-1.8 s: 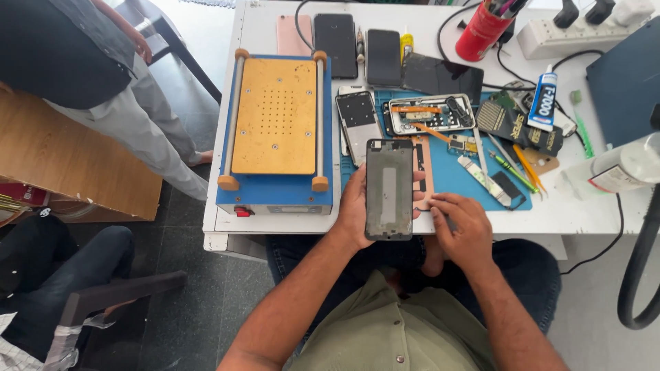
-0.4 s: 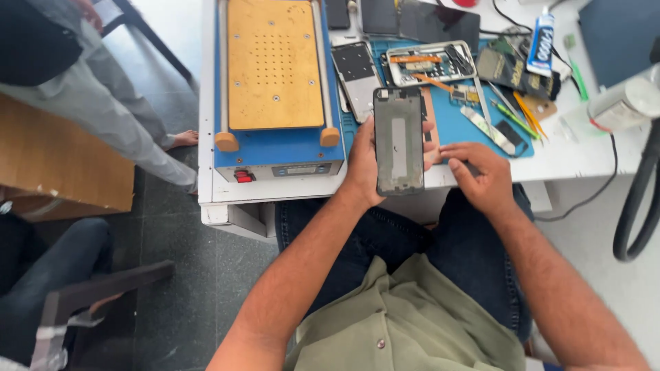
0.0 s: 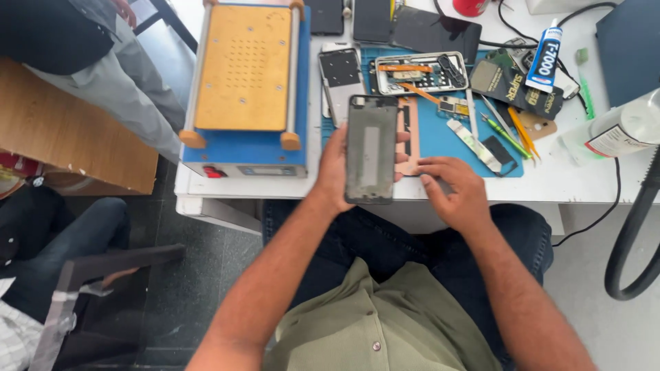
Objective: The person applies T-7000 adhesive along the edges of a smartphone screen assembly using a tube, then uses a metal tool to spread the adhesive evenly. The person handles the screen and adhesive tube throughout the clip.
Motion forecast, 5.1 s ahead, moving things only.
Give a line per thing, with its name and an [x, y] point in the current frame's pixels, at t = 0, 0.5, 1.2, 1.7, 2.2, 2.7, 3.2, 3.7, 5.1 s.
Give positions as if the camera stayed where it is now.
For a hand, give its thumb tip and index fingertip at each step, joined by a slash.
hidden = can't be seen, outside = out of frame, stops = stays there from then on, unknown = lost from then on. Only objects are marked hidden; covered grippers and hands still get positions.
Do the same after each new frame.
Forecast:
dark grey phone frame: [371, 149] [380, 148] [373, 149] [370, 150] [392, 137] [430, 67] [377, 45] [362, 43] [369, 56]
copper-backed phone screen panel: [406, 136] [406, 136] [406, 136] [406, 136] [406, 136] [406, 136] [406, 136] [406, 136] [436, 168]
left hand: [345, 120]/[393, 119] [337, 120]/[382, 116] [344, 132]/[390, 134] [337, 131]/[385, 129] [344, 104]/[392, 100] [385, 66]/[434, 64] [326, 74]/[369, 50] [315, 74]/[351, 47] [337, 66]/[385, 49]
right hand: [425, 176]/[421, 169] [415, 179]/[415, 172] [418, 175]/[417, 169] [419, 175]/[418, 170] [420, 181]/[419, 175] [452, 169]/[446, 165] [514, 39]/[512, 33] [430, 115]/[423, 108] [470, 199]/[459, 191]

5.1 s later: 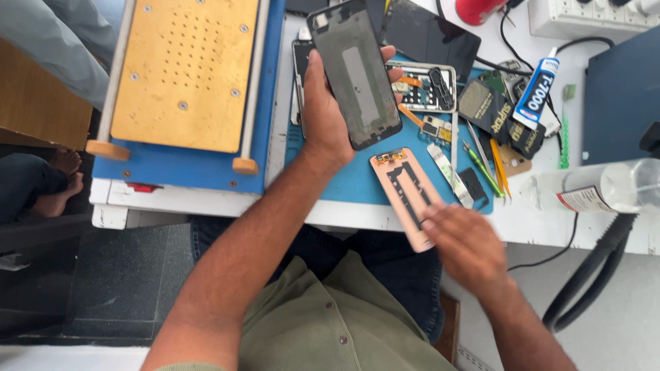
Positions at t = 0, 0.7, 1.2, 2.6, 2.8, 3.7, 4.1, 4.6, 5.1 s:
dark grey phone frame: [355, 74] [392, 157] [386, 172] stops
copper-backed phone screen panel: [408, 198] [538, 209] [514, 218] [441, 210] [431, 208] [439, 228] [446, 222] [407, 167] [420, 184]
left hand: [315, 59]/[373, 48] [360, 113]/[371, 118] [354, 147]/[351, 130] [382, 167]/[452, 151] [380, 168]/[444, 160] [400, 193]/[458, 198] [398, 182]/[458, 184] [343, 135]/[421, 119] [347, 141]/[432, 123]
right hand: [436, 228]/[427, 221] [572, 251]/[571, 244] [531, 248]/[536, 252] [404, 305]/[418, 184] [417, 280]/[441, 163] [428, 271]/[462, 161] [417, 271]/[437, 170] [410, 296]/[412, 221] [401, 328]/[399, 234]

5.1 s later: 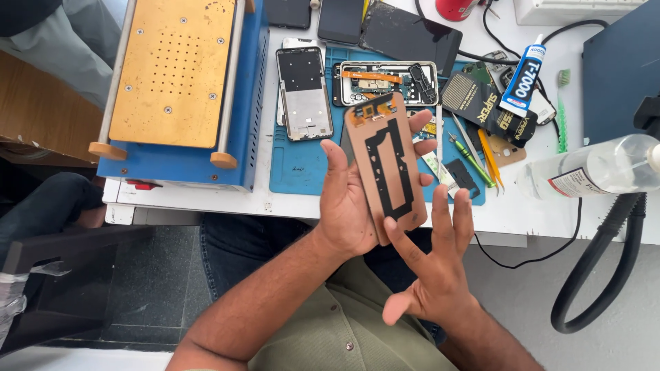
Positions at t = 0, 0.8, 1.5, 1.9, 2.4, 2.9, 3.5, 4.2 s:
copper-backed phone screen panel: [386, 169] [368, 160] [378, 207] [438, 255] [471, 286] [464, 280] [493, 264] [510, 225]
left hand: [322, 135]/[405, 114] [312, 155]/[359, 101] [333, 184]/[367, 143] [418, 279]/[386, 174] [401, 276]/[401, 213] [418, 276]/[422, 227] [395, 237]/[411, 220] [379, 232]/[345, 178]
right hand: [384, 317]/[384, 225] [359, 289]/[380, 230] [419, 279]/[427, 235] [413, 289]/[450, 223] [441, 309]/[497, 265] [438, 300]/[500, 262] [466, 289]/[483, 222] [498, 252]/[488, 189]

